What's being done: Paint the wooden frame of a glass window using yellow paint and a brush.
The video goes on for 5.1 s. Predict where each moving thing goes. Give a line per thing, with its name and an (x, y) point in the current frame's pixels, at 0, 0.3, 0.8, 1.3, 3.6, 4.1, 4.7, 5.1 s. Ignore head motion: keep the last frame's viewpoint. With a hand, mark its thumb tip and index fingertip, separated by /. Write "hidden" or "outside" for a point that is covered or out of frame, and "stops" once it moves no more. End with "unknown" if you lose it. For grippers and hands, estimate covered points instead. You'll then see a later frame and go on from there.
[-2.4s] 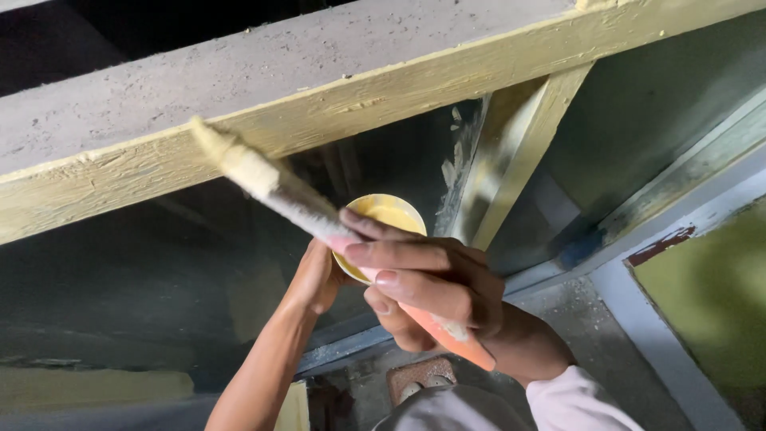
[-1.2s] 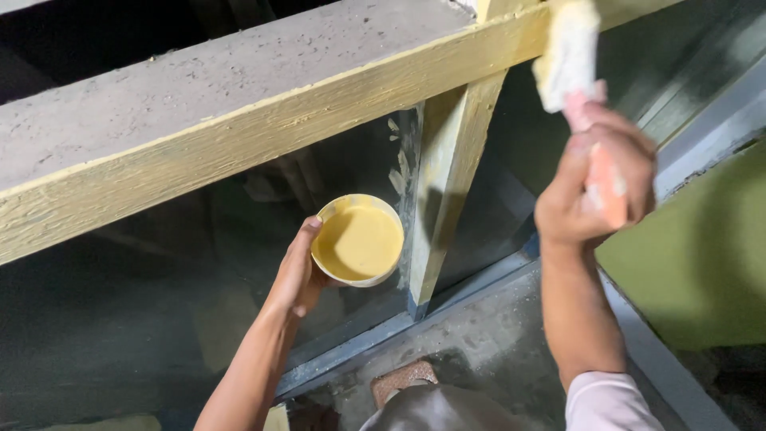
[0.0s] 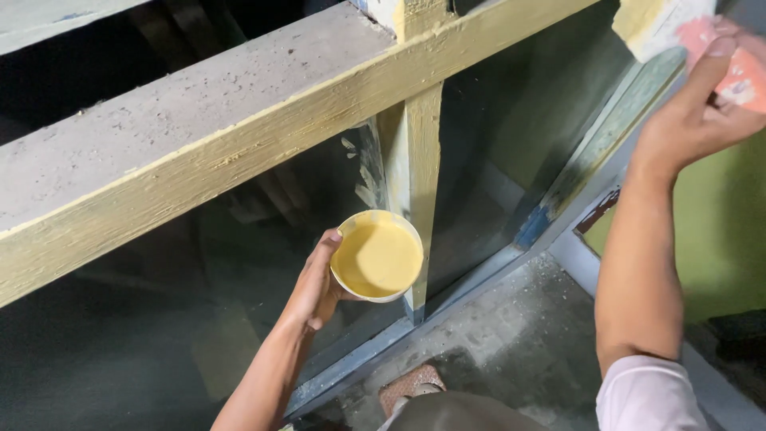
paintbrush with orange-pink handle: (698, 36) (490, 132) (542, 11) hidden hidden hidden outside hidden
small white tub of yellow paint: (376, 256) (374, 256) (364, 260) (364, 257) (380, 236) (373, 234) stops
left hand: (334, 234)/(357, 229) (333, 234)/(356, 229) (320, 238)/(346, 232) (320, 235)/(346, 231) (333, 210)/(360, 208) (325, 209)/(354, 207) stops
right hand: (729, 38)/(720, 32) (504, 155)/(517, 151) (603, 9)/(609, 9) unknown

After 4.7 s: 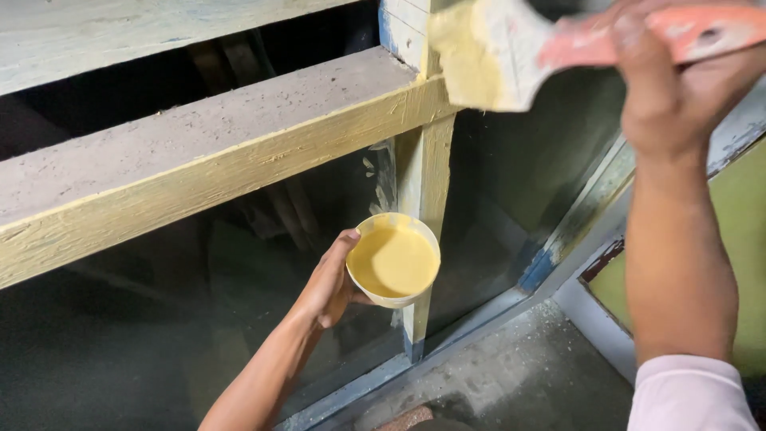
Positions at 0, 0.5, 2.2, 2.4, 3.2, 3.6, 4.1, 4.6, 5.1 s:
paintbrush with orange-pink handle: (579, 44) hidden hidden hidden hidden (569, 62) outside (602, 45) outside
small white tub of yellow paint: (393, 260) (395, 261) (396, 262) (395, 262) (392, 247) (394, 245) (384, 242) stops
left hand: (352, 232)/(377, 233) (354, 236)/(377, 236) (351, 233)/(376, 234) (352, 234)/(377, 235) (350, 220)/(375, 222) (348, 213)/(373, 220) (341, 207)/(368, 218) (340, 209)/(369, 215) (340, 202)/(367, 213)
right hand: (598, 45)/(610, 46) (616, 38)/(626, 38) unknown

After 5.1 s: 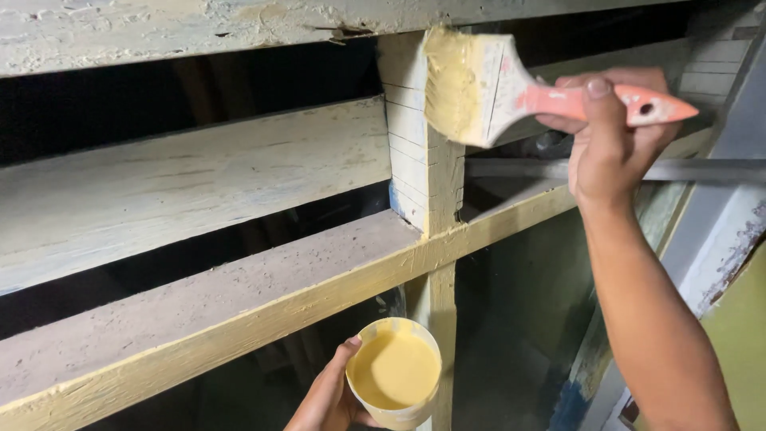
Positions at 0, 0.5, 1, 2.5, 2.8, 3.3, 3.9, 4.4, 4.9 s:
paintbrush with orange-pink handle: (548, 101) (542, 213) (526, 125) (435, 212) (441, 187) (524, 209) (581, 229) (560, 109) (632, 70)
small white tub of yellow paint: (394, 371) (393, 378) (391, 385) (395, 401) (381, 400) (402, 406) (410, 397) (422, 395) (419, 395)
left hand: (353, 338)/(377, 346) (353, 348)/(378, 353) (351, 353)/(377, 359) (352, 368)/(379, 371) (336, 366)/(360, 376) (358, 371)/(385, 376) (370, 364)/(397, 371) (383, 363)/(409, 367) (382, 365)/(401, 370)
right hand: (601, 89)/(608, 90) (580, 197)/(576, 201) (577, 118)/(576, 117) (438, 193)/(450, 194) (445, 173)/(456, 178) (537, 197)/(545, 192) (615, 219)/(604, 224) (608, 104)/(617, 110) (686, 80)/(688, 77)

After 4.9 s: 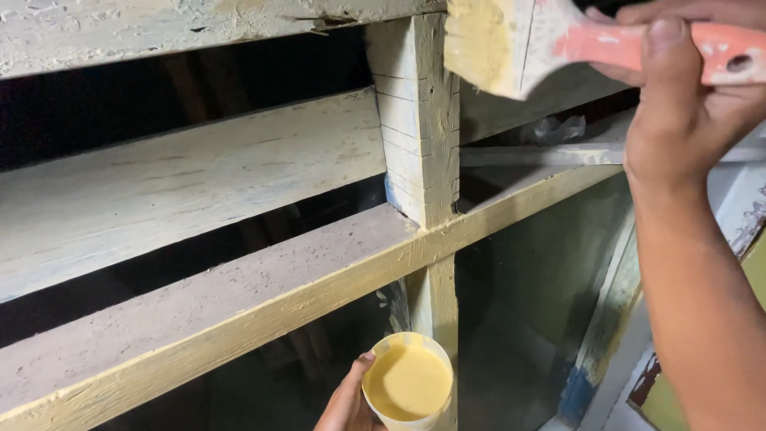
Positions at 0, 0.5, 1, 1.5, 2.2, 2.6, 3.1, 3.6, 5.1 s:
paintbrush with orange-pink handle: (592, 44) (533, 183) (562, 84) (599, 34) (530, 215) (560, 87) (578, 143) (523, 196) (472, 269)
right hand: (647, 53)/(650, 49) (567, 178)/(570, 177) (605, 67)/(600, 76) (644, 51)/(610, 43) (566, 189)/(558, 192) (611, 64)/(614, 59) (621, 119)/(626, 115) (559, 199)/(566, 191) (505, 266)/(504, 262)

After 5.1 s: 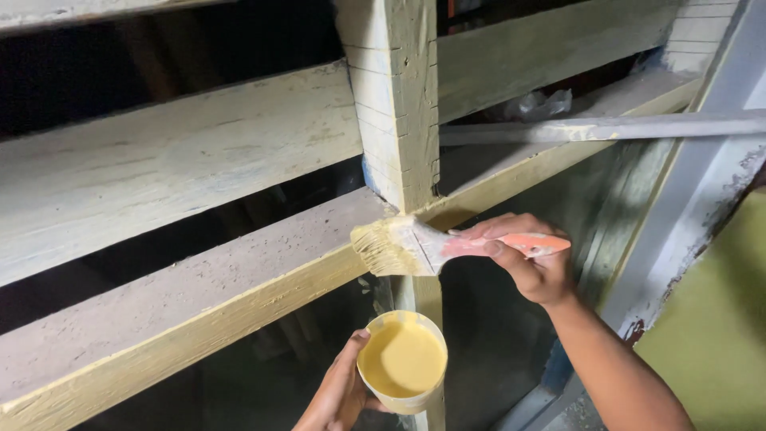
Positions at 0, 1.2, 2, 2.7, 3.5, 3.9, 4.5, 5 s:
paintbrush with orange-pink handle: (457, 247) (576, 198) (614, 185) (594, 184) (667, 183) (636, 173) (675, 167) (624, 184)
small white tub of yellow paint: (402, 359) (478, 346) (486, 340) (478, 346) (496, 349) (491, 349) (497, 344) (503, 325)
left hand: (361, 325)/(379, 337) (441, 310)/(456, 321) (451, 305)/(465, 316) (444, 311)/(455, 324) (461, 313)/(473, 320) (457, 312)/(471, 323) (462, 309)/(473, 318) (470, 294)/(483, 301)
right hand: (493, 243)/(491, 238) (613, 201)/(615, 195) (625, 198)/(630, 194) (597, 192)/(599, 188) (705, 182)/(709, 179) (670, 183)/(672, 181) (704, 175)/(701, 176) (662, 184)/(667, 184)

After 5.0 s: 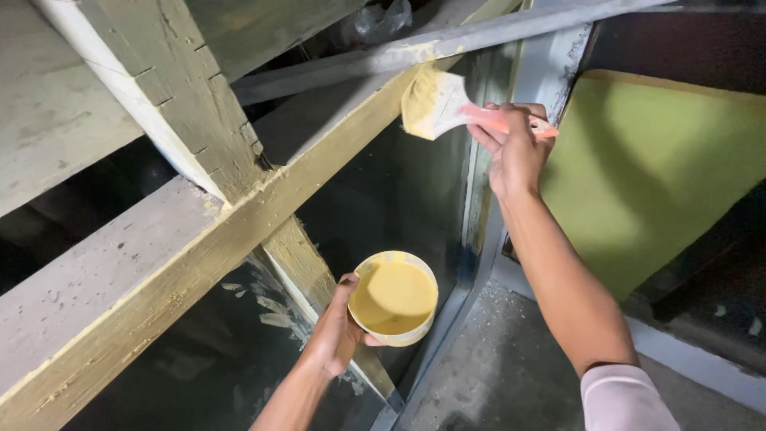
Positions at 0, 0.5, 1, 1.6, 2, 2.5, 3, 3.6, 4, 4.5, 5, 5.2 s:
paintbrush with orange-pink handle: (476, 115) (493, 94) (498, 99) (513, 113) (484, 243) (398, 316) (394, 338) (451, 275) (480, 245) (476, 233) (478, 235) (494, 215)
small white tub of yellow paint: (393, 297) (415, 254) (411, 251) (402, 273) (405, 304) (390, 348) (390, 362) (402, 340) (395, 309) (395, 301) (392, 292) (392, 286)
left hand: (350, 278)/(369, 275) (372, 230)/(394, 234) (366, 227)/(388, 229) (359, 251)/(381, 251) (362, 277)/(378, 274) (346, 321)/(365, 313) (346, 334)/(365, 326) (354, 315)/(373, 307) (349, 291)/(367, 285) (351, 283)/(367, 277) (349, 275)/(365, 272) (351, 270)/(365, 268)
right hand: (510, 109)/(514, 108) (527, 84)/(523, 86) (532, 96)/(530, 96) (543, 109)/(545, 108) (521, 208)/(521, 211) (391, 289)/(397, 288) (384, 316)/(393, 314) (463, 246)/(460, 247) (514, 215)/(511, 214) (510, 211)/(507, 211) (511, 212)/(508, 210) (527, 194)/(524, 193)

